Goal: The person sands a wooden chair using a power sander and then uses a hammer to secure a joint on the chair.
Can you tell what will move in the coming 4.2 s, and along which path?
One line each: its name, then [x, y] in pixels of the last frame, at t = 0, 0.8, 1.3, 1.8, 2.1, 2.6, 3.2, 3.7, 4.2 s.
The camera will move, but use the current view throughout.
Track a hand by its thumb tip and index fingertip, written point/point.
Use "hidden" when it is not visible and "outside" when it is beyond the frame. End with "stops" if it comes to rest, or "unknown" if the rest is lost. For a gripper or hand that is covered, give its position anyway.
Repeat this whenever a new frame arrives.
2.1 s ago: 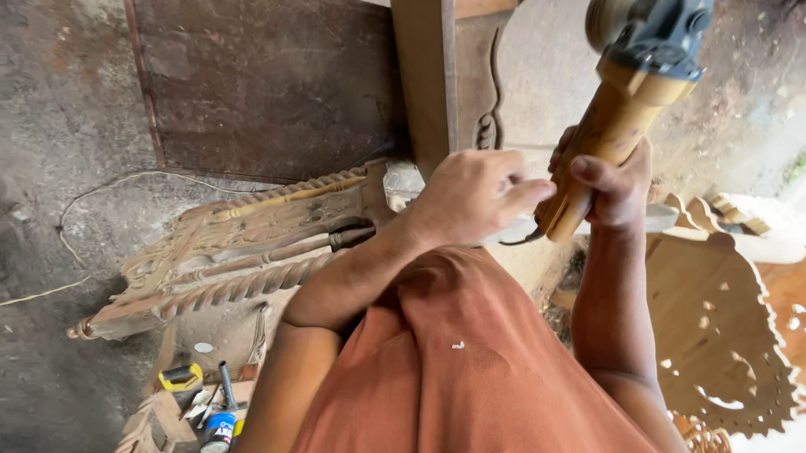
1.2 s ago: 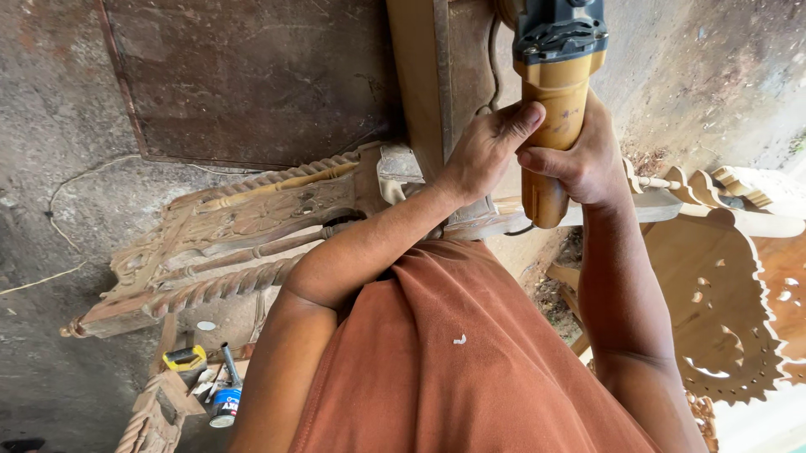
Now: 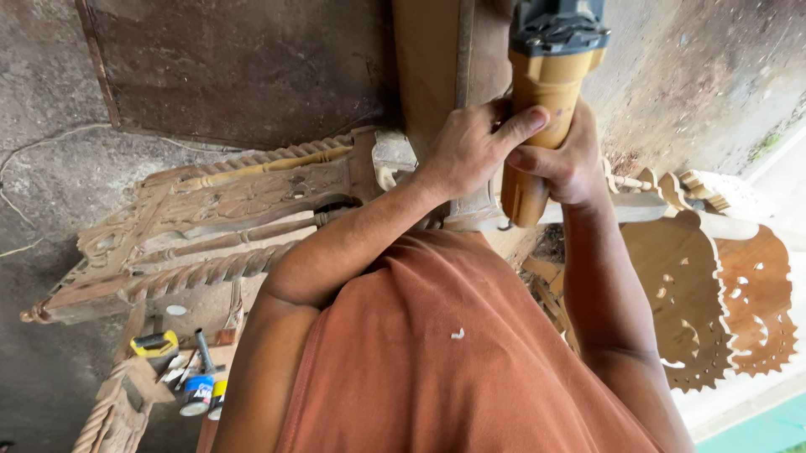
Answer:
yellow power sander: [548, 91] [566, 82] [544, 93] [546, 88] [559, 84] [559, 87] [541, 98] [540, 93] [548, 82]
left hand: [539, 122]/[528, 135] [546, 106]/[555, 110] [537, 116]/[534, 118] [537, 111]/[535, 118] [546, 108]/[549, 115] [546, 117]/[544, 127] [530, 120]/[533, 125] [530, 119]/[529, 131] [531, 105]/[541, 123]
right hand: [511, 156]/[516, 103] [524, 137]/[542, 90] [512, 150]/[519, 94] [511, 146]/[522, 93] [521, 141]/[535, 91] [519, 150]/[528, 97] [505, 158]/[510, 104] [503, 157]/[509, 102] [510, 147]/[523, 92]

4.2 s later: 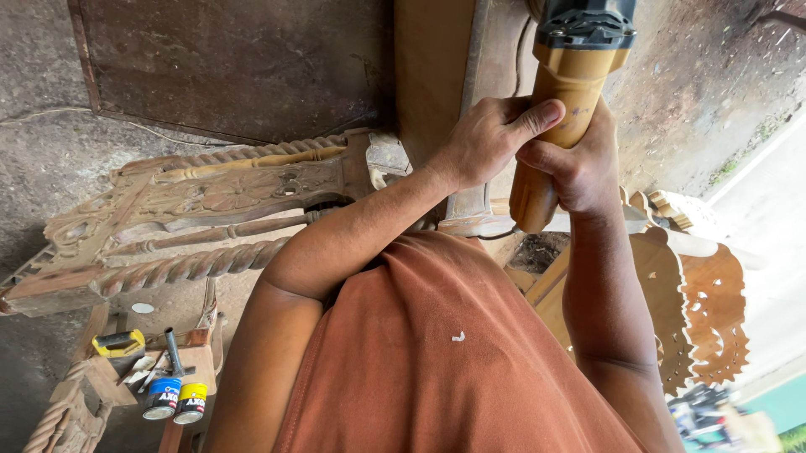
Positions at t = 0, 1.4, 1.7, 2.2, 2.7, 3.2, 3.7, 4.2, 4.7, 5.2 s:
yellow power sander: [569, 86] [564, 87] [566, 83] [570, 81] [588, 78] [562, 85] [548, 84] [567, 85] [575, 94] [558, 70]
left hand: [554, 107]/[555, 127] [550, 124]/[542, 128] [556, 108]/[547, 121] [557, 107]/[545, 135] [570, 92]/[571, 118] [553, 108]/[537, 127] [540, 108]/[530, 124] [556, 105]/[542, 135] [566, 117]/[559, 122] [550, 94]/[543, 116]
right hand: [527, 148]/[542, 95] [524, 155]/[529, 109] [525, 147]/[537, 92] [529, 146]/[541, 95] [540, 134]/[558, 86] [523, 145]/[536, 90] [512, 145]/[519, 91] [530, 143]/[538, 95] [534, 149]/[543, 96] [522, 136]/[532, 77]

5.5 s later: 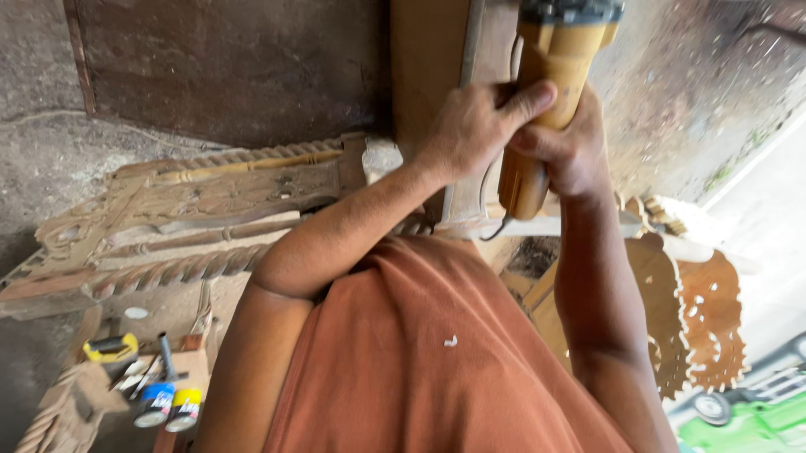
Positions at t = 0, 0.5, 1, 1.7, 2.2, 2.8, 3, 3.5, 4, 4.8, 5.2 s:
yellow power sander: [555, 68] [540, 89] [582, 42] [587, 48] [563, 56] [565, 62] [569, 58] [588, 61] [559, 53] [589, 48] [574, 43]
left hand: [545, 91]/[536, 110] [531, 114]/[526, 128] [568, 75]/[537, 113] [574, 76]/[557, 110] [558, 86]/[539, 109] [554, 87]/[542, 119] [557, 79]/[551, 113] [574, 82]/[568, 104] [550, 79]/[536, 107] [561, 76]/[562, 111] [569, 72]/[547, 100]
right hand: [516, 128]/[522, 73] [505, 151]/[509, 98] [537, 115]/[540, 57] [544, 122]/[556, 62] [522, 128]/[531, 65] [522, 129]/[538, 72] [525, 126]/[542, 71] [539, 116]/[558, 58] [522, 125]/[531, 62] [533, 113]/[561, 60] [536, 116]/[544, 54]

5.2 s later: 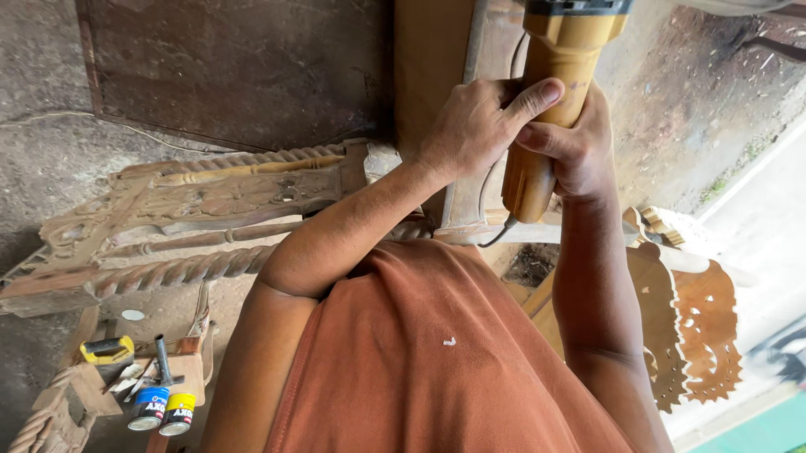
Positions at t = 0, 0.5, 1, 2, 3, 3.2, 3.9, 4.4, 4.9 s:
left hand: [557, 91]/[537, 117] [540, 91]/[527, 122] [542, 86]/[535, 118] [534, 86]/[536, 120] [532, 83]/[553, 115] [551, 99]/[558, 100] [539, 93]/[529, 121] [549, 86]/[543, 113] [545, 95]/[555, 112]
right hand: [527, 132]/[533, 75] [515, 128]/[525, 75] [511, 122]/[529, 72] [515, 130]/[520, 75] [519, 122]/[537, 74] [524, 132]/[542, 78] [515, 136]/[525, 79] stops

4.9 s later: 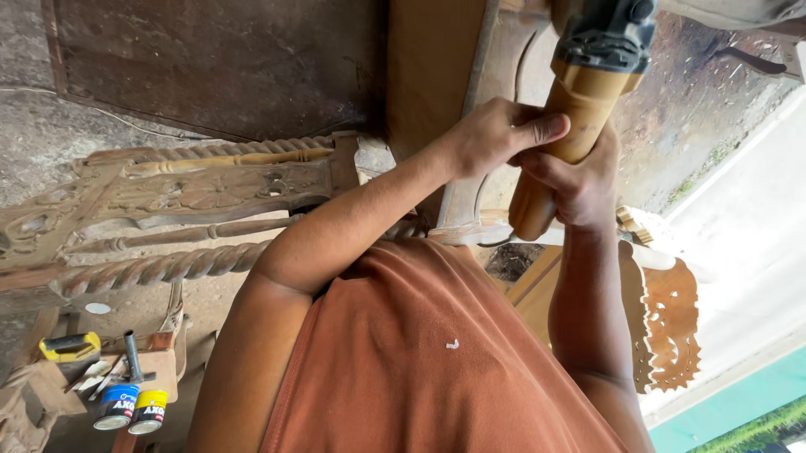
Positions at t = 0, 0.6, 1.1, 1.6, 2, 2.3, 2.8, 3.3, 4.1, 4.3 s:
yellow power sander: [583, 101] [560, 99] [565, 99] [560, 92] [558, 84] [570, 114] [562, 101] [582, 89] [689, 138] [642, 164]
left hand: [563, 121]/[565, 134] [552, 124]/[542, 130] [553, 121]/[549, 132] [548, 123]/[538, 139] [549, 105]/[539, 129] [561, 143]/[545, 151] [555, 123]/[536, 146] [570, 108]/[559, 136] [562, 266]/[574, 266] [521, 281]/[536, 255]
right hand: [530, 154]/[547, 102] [524, 160]/[528, 110] [522, 156]/[532, 107] [524, 157]/[526, 110] [521, 145]/[534, 87] [535, 178]/[537, 119] [528, 159]/[535, 107] [544, 145]/[556, 95] [617, 193]/[616, 140] [586, 221]/[579, 173]

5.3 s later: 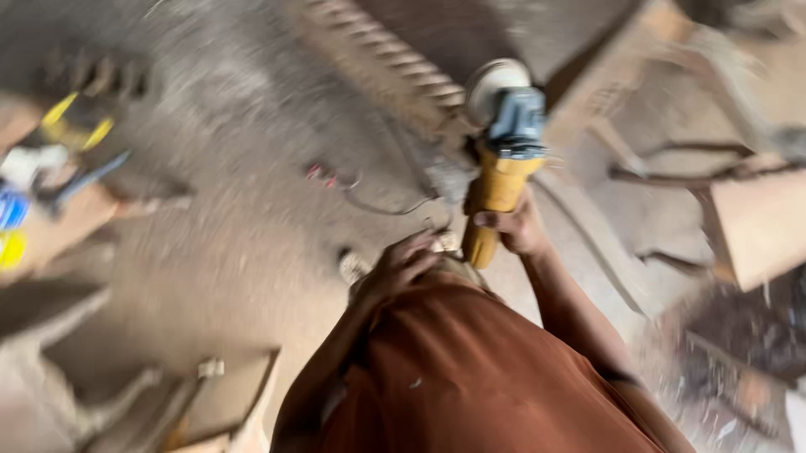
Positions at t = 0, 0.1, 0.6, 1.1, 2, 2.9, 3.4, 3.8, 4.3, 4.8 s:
yellow power sander: [504, 166] [479, 177] [421, 228] [419, 304] [348, 364] outside [208, 444] [181, 409] [181, 409] hidden
black claw hammer: [88, 179] [88, 179] [88, 179] [88, 179] [88, 179] [368, 259] [386, 255] [404, 285] [425, 325] [458, 382]
small metal punch: hidden hidden hidden hidden hidden hidden hidden hidden [399, 305] [473, 381]
left hand: [432, 259]/[432, 234] [447, 272]/[440, 232] [443, 306]/[430, 281] [447, 368]/[423, 343] [394, 415]/[386, 373] outside [225, 431]/[218, 447] [200, 409]/[176, 432] [388, 325]/[391, 315] [460, 370]/[458, 365]
right hand: [480, 217]/[476, 180] [456, 234]/[452, 195] [410, 297]/[392, 258] [410, 346]/[400, 315] [350, 398]/[317, 383] [377, 270]/[376, 258] [390, 267]/[382, 254] [395, 294]/[393, 279] [412, 312]/[407, 303] [481, 390]/[486, 360]

